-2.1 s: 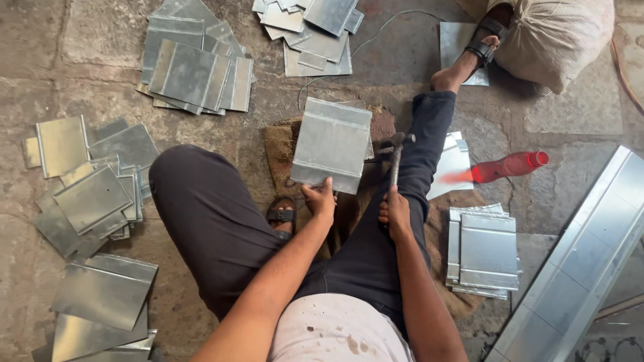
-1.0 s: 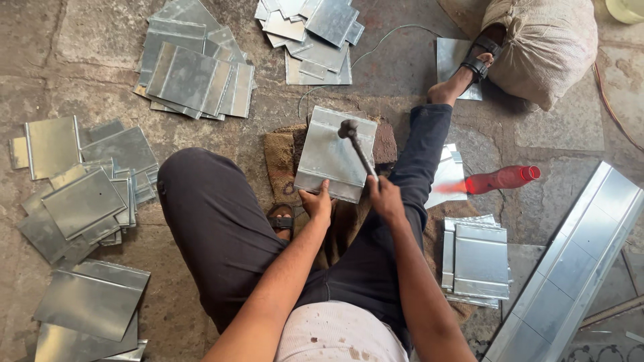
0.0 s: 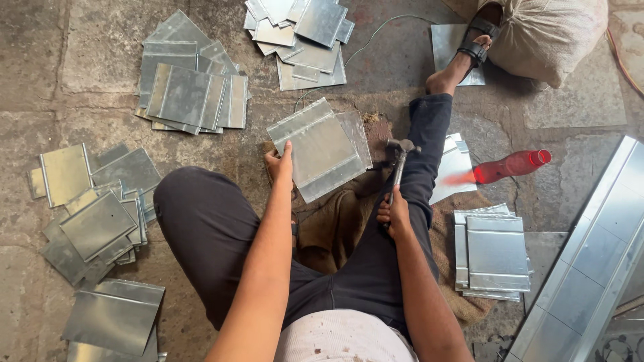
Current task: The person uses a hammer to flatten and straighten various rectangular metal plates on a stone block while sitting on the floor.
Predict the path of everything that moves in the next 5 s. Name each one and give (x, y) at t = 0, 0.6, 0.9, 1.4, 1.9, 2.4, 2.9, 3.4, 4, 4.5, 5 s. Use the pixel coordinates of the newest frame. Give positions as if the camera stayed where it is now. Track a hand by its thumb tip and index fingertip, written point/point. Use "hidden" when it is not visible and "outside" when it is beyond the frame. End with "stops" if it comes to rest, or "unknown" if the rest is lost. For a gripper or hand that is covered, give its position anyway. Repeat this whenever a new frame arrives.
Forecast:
metal hammer: (399, 171) (398, 166) (377, 153) (363, 163) (363, 166) (452, 155) (375, 160) (367, 179) (365, 170) (435, 176) (497, 155)
left hand: (289, 139)/(276, 147) (300, 166)/(289, 177) (314, 174)/(317, 197) (314, 163)/(272, 125) (302, 138)/(275, 146) (301, 138)/(280, 149) (296, 130)/(272, 142) (295, 130)/(276, 145) (297, 132)/(278, 145) (299, 137)/(281, 149) (299, 140)/(280, 152)
right hand: (398, 182)/(387, 196) (395, 185)/(386, 199) (376, 189)/(373, 201) (364, 194)/(366, 205) (363, 198)/(364, 209) (433, 201)/(419, 198) (382, 202)/(377, 218) (380, 203)/(377, 219) (375, 194)/(372, 208) (409, 211)/(393, 207) (438, 199)/(419, 193)

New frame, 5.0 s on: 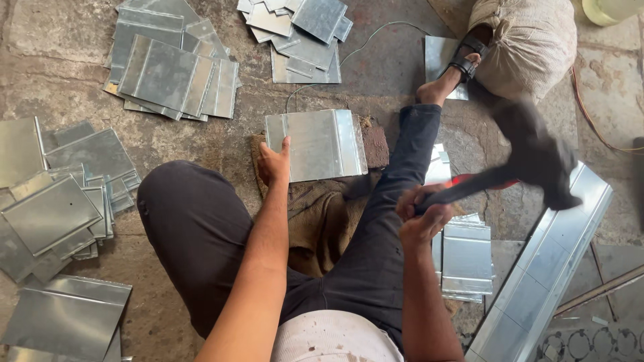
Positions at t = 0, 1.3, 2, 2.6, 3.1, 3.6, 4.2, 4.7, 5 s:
metal hammer: (495, 175) (456, 167) (383, 155) (392, 160) (491, 169) (471, 113) (440, 98) (370, 121) (366, 134)
ridged rectangular metal plate: (313, 146) (315, 151) (316, 154) (316, 156) (316, 158) (317, 160) (318, 158) stops
left hand: (289, 136)/(267, 146) (291, 141)/(272, 153) (292, 144)/(270, 153) (293, 146)/(273, 158) (291, 148)/(275, 162) (292, 148)/(274, 162) (292, 145)/(273, 159) (293, 146)/(275, 162) (291, 138)/(274, 153)
right hand: (437, 212)/(416, 203) (415, 198)/(397, 194) (377, 180)/(372, 188) (383, 188)/(375, 195) (430, 192)/(413, 182) (438, 174)/(415, 176) (423, 159)/(402, 167) (374, 162)/(368, 178) (374, 162)/(370, 182)

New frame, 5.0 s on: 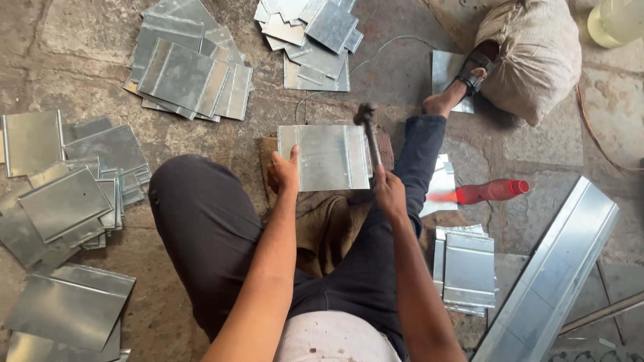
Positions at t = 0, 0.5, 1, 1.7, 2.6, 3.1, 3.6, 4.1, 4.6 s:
metal hammer: (372, 141) (379, 156) (362, 172) (381, 187) (392, 178) stops
ridged rectangular metal plate: (323, 158) (318, 144) (315, 141) (315, 140) (186, 56) (191, 76) stops
left hand: (299, 141)/(281, 156) (295, 128)/(275, 141) (293, 126)/(275, 141) (279, 129)/(268, 139) (253, 133)/(231, 128) (253, 147)/(249, 142) (254, 153)/(250, 148) (253, 158)/(249, 153) (265, 166)/(261, 159)
right hand: (379, 168)/(374, 187) (387, 193)/(377, 207) (372, 201)/(371, 217) (385, 212)/(374, 227) (387, 206)/(395, 201) (435, 292)/(442, 305) (444, 290)/(448, 305) (460, 281)/(454, 291) (446, 283)/(451, 292)

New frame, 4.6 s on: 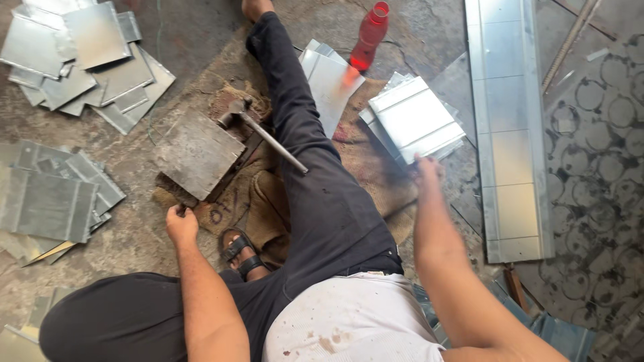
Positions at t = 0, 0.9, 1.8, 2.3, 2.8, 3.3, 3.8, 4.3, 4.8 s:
metal hammer: (265, 135) (265, 135) (265, 135) (265, 135) (265, 135) (264, 120) (261, 126) (245, 162) (244, 147)
ridged rectangular metal plate: (416, 121) (407, 149) (412, 144) (411, 103) (203, 173) (214, 169) (210, 165) (181, 155) (183, 154)
left hand: (188, 205)/(180, 202) (185, 202)/(179, 202) (196, 195)/(189, 195) (182, 170)/(178, 168) (149, 200)/(172, 169) (186, 187)/(174, 201) (210, 182)/(178, 203) (177, 171)/(148, 188) (177, 168)/(144, 186)
right hand: (413, 147)/(426, 147) (402, 166)/(410, 186) (409, 162)/(406, 169) (425, 112)/(426, 105) (222, 218)/(224, 201) (274, 140)/(279, 110) (265, 131)/(271, 140) (268, 166)/(258, 144) (273, 152)/(255, 132)

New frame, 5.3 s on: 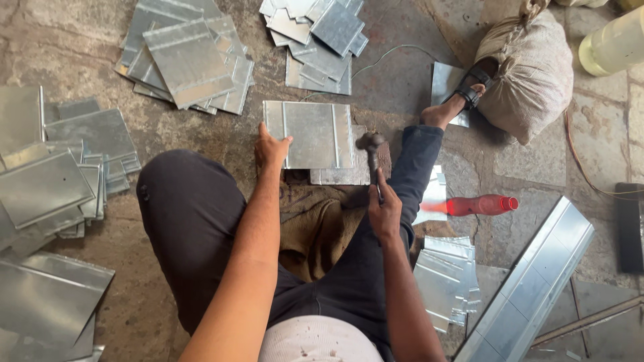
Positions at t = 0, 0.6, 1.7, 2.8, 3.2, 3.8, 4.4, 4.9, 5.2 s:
metal hammer: (373, 166) (372, 162) (375, 151) (381, 150) (367, 146) (373, 203) (374, 196) (361, 188) (468, 244)
ridged rectangular metal plate: (309, 135) (309, 137) (309, 152) (311, 156) (311, 157) (320, 147) (321, 140) stops
left hand: (292, 137)/(259, 119) (292, 139)/(259, 121) (290, 153)/(260, 131) (291, 158)/(259, 137) (293, 157)/(261, 137) (299, 146)/(277, 138) (303, 140)/(276, 131) stops
right hand: (369, 189)/(377, 170) (368, 188)/(375, 169) (372, 174)/(380, 156) (375, 166)/(384, 147) (369, 159)/(374, 142) (365, 230)/(383, 207) (362, 221)/(377, 205) (362, 219)/(359, 216) (425, 264)/(409, 243)

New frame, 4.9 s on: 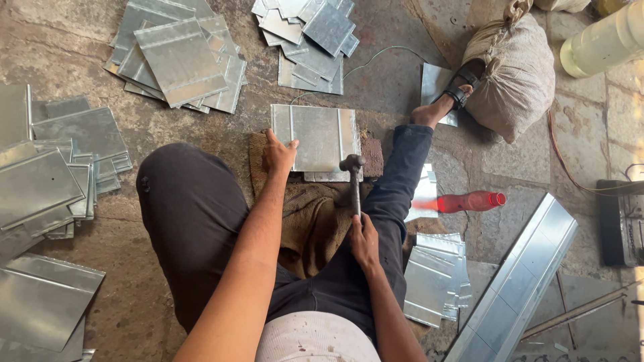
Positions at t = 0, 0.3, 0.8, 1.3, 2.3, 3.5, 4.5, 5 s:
metal hammer: (354, 185) (458, 235) (397, 170) (344, 188) (490, 191) (387, 148) (437, 208) (487, 177)
ridged rectangular metal plate: (314, 139) (311, 140) (309, 140) (308, 141) (309, 143) (310, 145) (310, 152) (309, 153)
left hand: (297, 138)/(267, 127) (294, 140)/(264, 128) (291, 141)/(260, 127) (292, 138)/(260, 123) (292, 143)/(262, 130) (291, 148)/(264, 136) (289, 156)/(262, 144) (289, 154)/(260, 140)
right hand: (356, 215)/(352, 213) (418, 256)/(401, 237) (387, 212)/(375, 220) (349, 214)/(345, 230) (436, 228)/(413, 216) (387, 198)/(377, 213) (398, 220)/(384, 211) (440, 220)/(416, 209)

